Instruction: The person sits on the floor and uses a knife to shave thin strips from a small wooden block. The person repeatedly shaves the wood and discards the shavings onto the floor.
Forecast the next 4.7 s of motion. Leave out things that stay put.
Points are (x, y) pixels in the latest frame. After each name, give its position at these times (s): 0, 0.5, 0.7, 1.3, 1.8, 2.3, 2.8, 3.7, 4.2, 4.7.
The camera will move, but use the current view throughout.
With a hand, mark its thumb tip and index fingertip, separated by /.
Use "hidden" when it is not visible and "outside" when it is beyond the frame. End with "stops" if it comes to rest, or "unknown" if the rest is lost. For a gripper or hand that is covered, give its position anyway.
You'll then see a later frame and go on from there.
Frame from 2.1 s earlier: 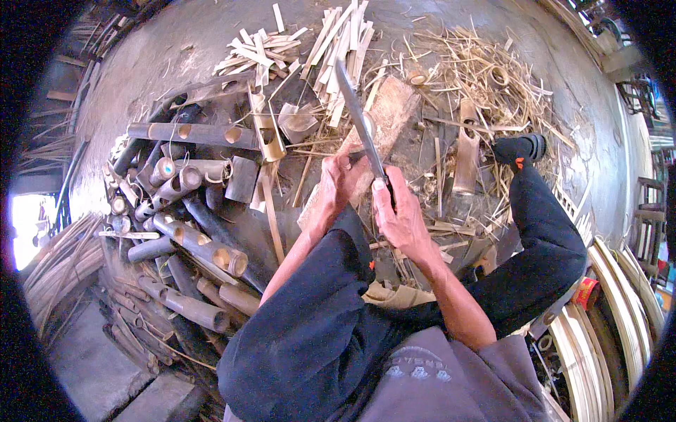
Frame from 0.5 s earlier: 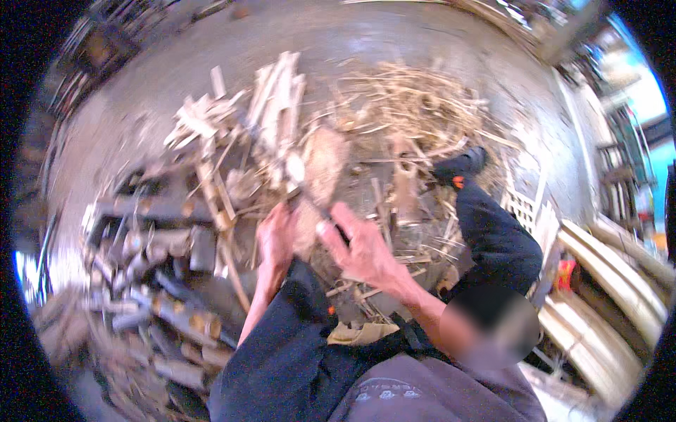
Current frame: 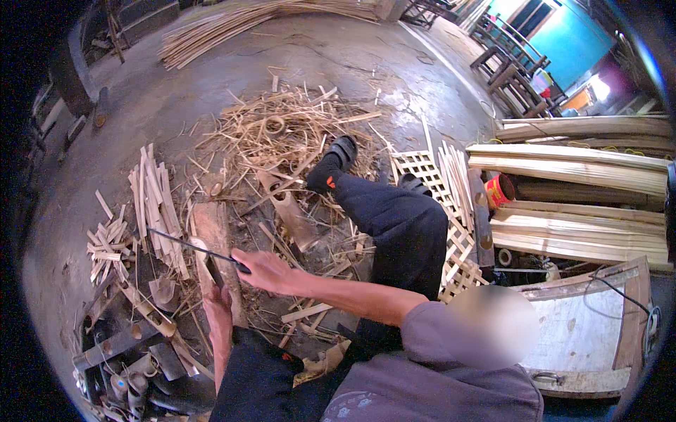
long knife with black handle: (206, 251) (202, 246) (191, 258) (240, 299) (225, 262) (223, 228) (217, 248) (205, 311) (214, 254) (234, 204)
dark-skinned bamboo slat: (209, 272) (204, 263) (199, 273) (190, 300) (188, 298) (205, 321) (206, 314) (198, 304) (206, 315) (207, 329)
left hand: (226, 287)/(225, 291) (218, 286)/(213, 288) (208, 293)/(203, 295) (180, 291)/(177, 297) (188, 299)/(196, 299) (208, 340)/(214, 331) (226, 344)/(219, 327) (195, 310)/(209, 314) (220, 335)/(219, 325) (229, 352)/(217, 335)
right hand: (241, 271)/(241, 258) (236, 274)/(239, 265) (226, 283)/(231, 274) (270, 312)/(269, 302) (258, 279)/(250, 264) (236, 248)/(241, 242) (238, 263)/(238, 255) (237, 305)/(234, 296) (243, 263)/(246, 253) (257, 228)/(266, 221)

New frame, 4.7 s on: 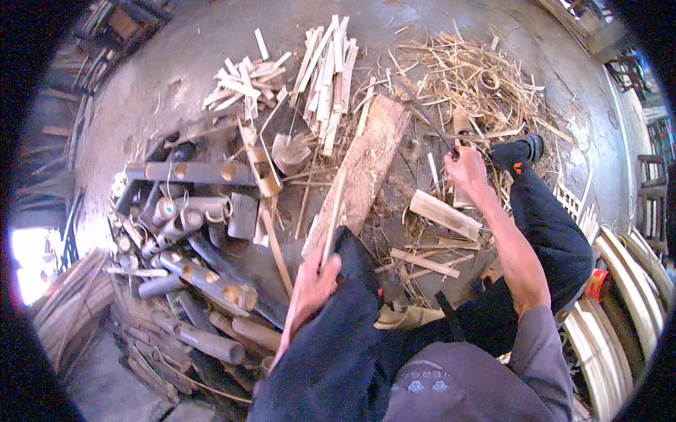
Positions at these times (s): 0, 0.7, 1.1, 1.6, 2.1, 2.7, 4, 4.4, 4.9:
long knife with black handle: (431, 124) (340, 220) (358, 181) (335, 213) (345, 175) (337, 208) (409, 170) (405, 191) (396, 196)
dark-skinned bamboo slat: (333, 219) (335, 192) (342, 211) (340, 189) (361, 232) (335, 195) (344, 144) (329, 176) (336, 182)
left hand: (340, 256)/(338, 231) (349, 223)/(349, 219) (349, 243)/(343, 219) (346, 224)/(345, 222) (350, 241)/(362, 235) (344, 211)/(344, 208) (354, 169)/(352, 157) (330, 168)/(327, 158) (344, 173)/(342, 167)
right hand: (440, 161)/(448, 161) (379, 220)/(377, 213) (396, 188)/(398, 182) (375, 217)/(375, 206) (386, 180)/(384, 170) (382, 215)/(377, 206) (415, 197)/(423, 178) (407, 229)/(411, 201) (402, 236)/(405, 205)

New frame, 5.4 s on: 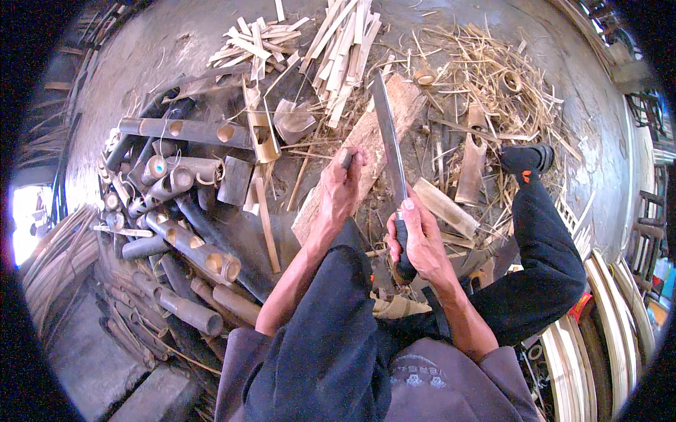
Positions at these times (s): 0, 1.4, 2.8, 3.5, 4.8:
long knife with black handle: (395, 169) (386, 171) (366, 168) (375, 205) (377, 193)
dark-skinned bamboo slat: (346, 164) (370, 185) (365, 185) (338, 198) (344, 175)
left hand: (362, 163)/(360, 153) (379, 189)/(383, 172) (371, 190)/(372, 171) (310, 193)/(318, 210) (310, 171)/(318, 188)
right hand: (408, 202)/(398, 183) (402, 200)/(382, 204) (382, 215)/(380, 184) (377, 222)/(374, 227) (377, 205)/(377, 217)

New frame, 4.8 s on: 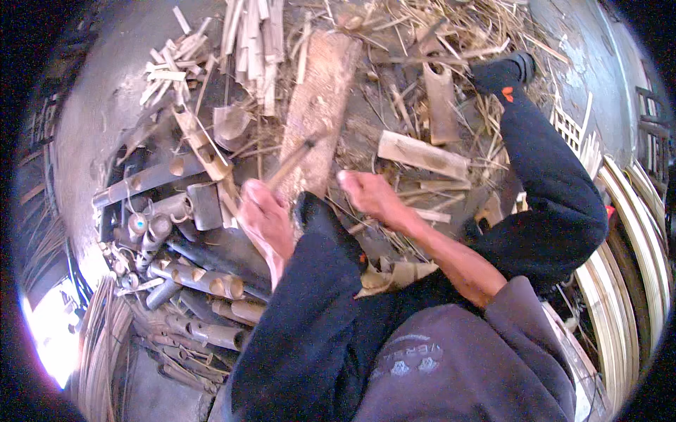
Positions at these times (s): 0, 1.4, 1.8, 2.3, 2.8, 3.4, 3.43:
long knife with black handle: (338, 167) (345, 153) (338, 152) (316, 160) (321, 163) stops
dark-skinned bamboo slat: (285, 169) (269, 149) (284, 151) (320, 160) (326, 156) stops
left hand: (246, 183)/(265, 194) (222, 158)/(224, 137) (295, 147)/(293, 140) (336, 164)/(329, 143) (337, 161)/(331, 138) (340, 165)/(335, 148) (339, 164)/(334, 148)
right hand: (340, 180)/(348, 191) (360, 175)/(360, 168) (356, 184)/(349, 168) (344, 176)/(349, 217) (346, 177)/(349, 217) (343, 192)/(332, 177) (341, 193)/(331, 173)

